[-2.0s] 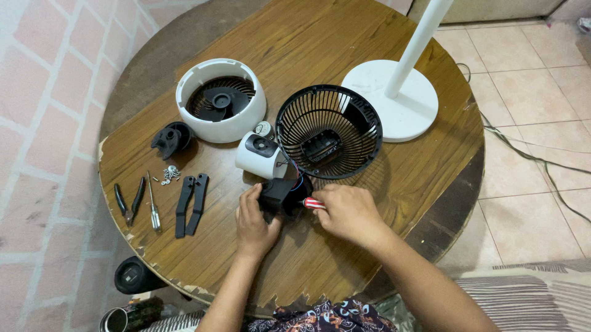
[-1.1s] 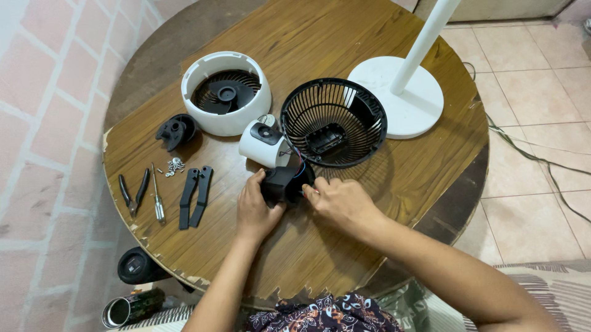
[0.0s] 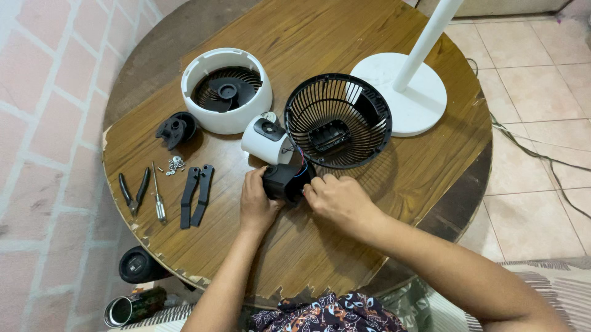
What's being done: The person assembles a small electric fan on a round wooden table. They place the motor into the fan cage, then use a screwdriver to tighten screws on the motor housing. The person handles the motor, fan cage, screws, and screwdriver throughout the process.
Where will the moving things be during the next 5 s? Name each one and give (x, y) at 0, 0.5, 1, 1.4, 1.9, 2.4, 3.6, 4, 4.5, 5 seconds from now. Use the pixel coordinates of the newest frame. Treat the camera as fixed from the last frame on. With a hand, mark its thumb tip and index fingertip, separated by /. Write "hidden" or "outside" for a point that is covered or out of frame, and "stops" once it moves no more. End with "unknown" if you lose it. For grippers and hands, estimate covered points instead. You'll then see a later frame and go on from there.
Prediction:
red and white handled screwdriver: (310, 192) (313, 191) (302, 194) (309, 193) (315, 198) (329, 195) (378, 176) (386, 190) stops
right hand: (319, 195)/(308, 183) (320, 202)/(306, 186) (320, 206)/(307, 187) (316, 204)/(307, 187) (315, 205)/(310, 189) (334, 205)/(329, 186) (369, 187)/(382, 177) (344, 195)/(349, 187) (321, 186)/(324, 174) (324, 189)/(317, 181)

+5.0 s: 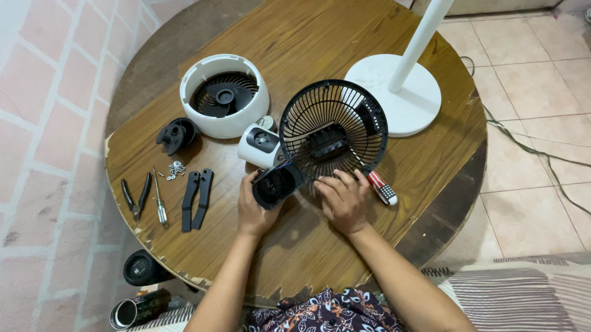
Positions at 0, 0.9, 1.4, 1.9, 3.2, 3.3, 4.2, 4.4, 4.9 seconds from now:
black fan motor assembly: (278, 184) (271, 170) (270, 170) (283, 176) (330, 172) (333, 170) (348, 174) stops
black fan cage: (332, 132) (330, 149) (330, 168) (334, 176) (331, 181) (333, 181) (332, 185) (333, 184) (338, 181)
small white housing with black inset: (261, 148) (261, 148) (261, 148) (261, 148) (261, 148) (261, 148) (250, 174) (249, 173) (248, 168)
left hand: (284, 193)/(259, 173) (275, 192)/(237, 160) (272, 191)/(245, 163) (284, 199)/(262, 164) (283, 188)/(272, 162) (286, 189)/(271, 160) (270, 188)/(276, 183) (276, 192)/(277, 184) (283, 190)/(279, 188)
right hand: (324, 189)/(318, 182) (321, 211)/(311, 201) (313, 228)/(302, 224) (321, 213)/(320, 201) (326, 192)/(344, 156) (328, 191)/(345, 156) (345, 192)/(361, 154) (343, 193)/(359, 155) (342, 191)/(352, 154)

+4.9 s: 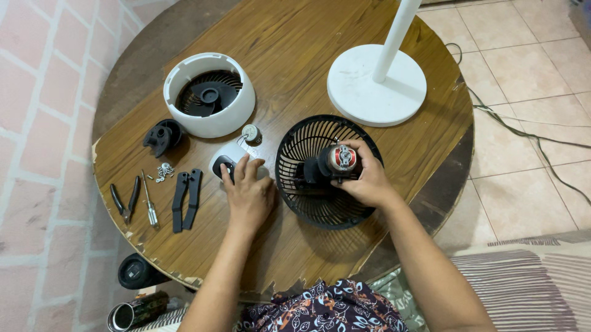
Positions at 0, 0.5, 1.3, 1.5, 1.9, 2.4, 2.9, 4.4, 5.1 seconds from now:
black fan motor assembly: (333, 164) (327, 166) (326, 165) (324, 166) (323, 169) (320, 169) (315, 167) stops
left hand: (274, 185)/(270, 183) (272, 187)/(270, 187) (274, 187)/(273, 168) (274, 187)/(272, 170) (270, 188)/(269, 173) (268, 190)/(266, 170) (265, 192)/(259, 160) (181, 213)/(156, 198) (171, 209)/(142, 193)
right hand: (332, 182)/(340, 145) (327, 186)/(334, 148) (325, 184)/(333, 147) (324, 186)/(333, 148) (326, 189)/(327, 152) (337, 191)/(332, 138) (346, 180)/(332, 148) (229, 217)/(209, 199) (175, 203)/(170, 186)

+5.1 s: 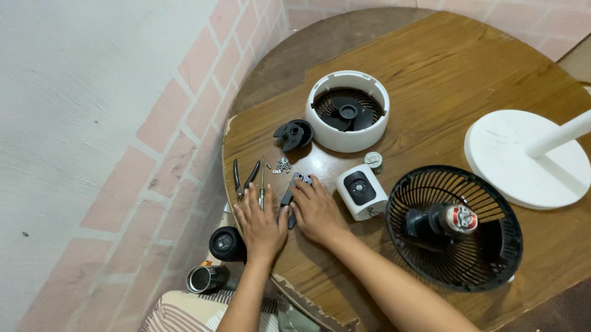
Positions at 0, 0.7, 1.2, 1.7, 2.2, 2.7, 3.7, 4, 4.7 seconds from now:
red and white handled screwdriver: (513, 280) (513, 280) (513, 280) (513, 280) (513, 280) (513, 280) (535, 261) (518, 256) (498, 249)
black fan motor assembly: (443, 223) (443, 223) (443, 223) (443, 223) (443, 223) (443, 223) (443, 223) (456, 234) (478, 244)
left hand: (285, 208)/(267, 185) (285, 207)/(268, 184) (284, 208)/(267, 186) (283, 213)/(273, 195) (308, 229)/(306, 217) (402, 256)/(403, 254) (481, 247)/(479, 241) (482, 252)/(481, 245) (474, 245)/(471, 238)
right hand: (294, 205)/(294, 187) (284, 188)/(285, 174) (287, 190)/(288, 176) (309, 207)/(309, 203) (333, 235)/(333, 230) (412, 265)/(418, 261) (520, 253)/(525, 239) (508, 252)/(511, 239) (494, 256)/(508, 246)

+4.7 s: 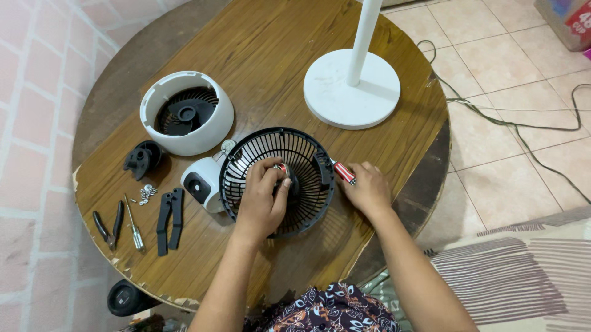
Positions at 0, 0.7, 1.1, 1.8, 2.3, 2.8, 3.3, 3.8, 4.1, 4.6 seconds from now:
red and white handled screwdriver: (344, 172) (334, 170) (304, 188) (295, 193) (297, 192) (304, 189) (312, 186) (308, 174) (298, 169) (284, 167)
black fan motor assembly: (285, 180) (274, 187) (258, 218) stops
black fan cage: (277, 183) (273, 185) (267, 186) (267, 186) (267, 186) (267, 186) (277, 181) (277, 185) (278, 188) (289, 204)
small silver screw: hidden hidden (245, 171) (238, 184) (238, 184) (235, 175) (254, 170) (247, 168) (245, 174) hidden
left hand: (286, 182)/(283, 177) (274, 182)/(276, 185) (233, 180)/(238, 178) (231, 182)/(237, 182) (233, 182)/(240, 182) (213, 183)/(207, 178) (235, 194)/(220, 169) (235, 205)/(220, 172) (237, 207)/(223, 172) (242, 214)/(236, 175)
right hand: (342, 179)/(350, 166) (334, 182)/(336, 166) (307, 199)/(306, 181) (303, 201)/(300, 185) (303, 202)/(300, 187) (309, 199)/(307, 183) (318, 195)/(314, 179) (320, 181)/(323, 168) (307, 172)/(316, 152) (276, 166)/(289, 142)

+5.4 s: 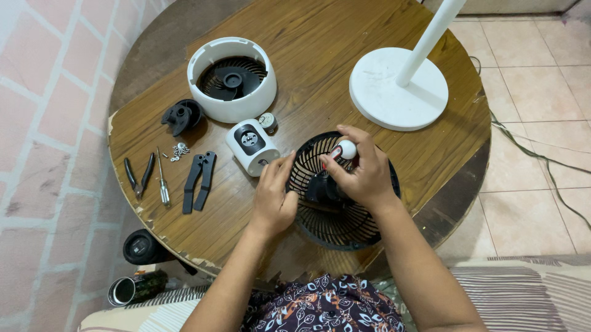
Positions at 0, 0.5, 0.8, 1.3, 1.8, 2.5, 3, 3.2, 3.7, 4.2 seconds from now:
red and white handled screwdriver: (338, 153) (336, 158) (336, 165) (332, 163) (327, 163) (326, 164) (322, 162) (322, 161) (324, 165) (327, 165)
left hand: (288, 190)/(291, 152) (296, 182)/(297, 154) (322, 192)/(316, 166) (322, 181)/(317, 167) (320, 179)/(316, 161) (318, 180)/(315, 164) (315, 178)/(313, 164) (314, 177)/(314, 165) (313, 181)/(312, 167) (314, 185)/(312, 165)
right hand: (323, 160)/(344, 131) (326, 165)/(329, 149) (316, 180)/(328, 164) (333, 178)/(317, 144) (314, 180)/(323, 158) (313, 177)/(317, 157) (324, 174)/(317, 155) (321, 172)/(320, 159) (315, 181)/(324, 150) (314, 178)/(340, 156)

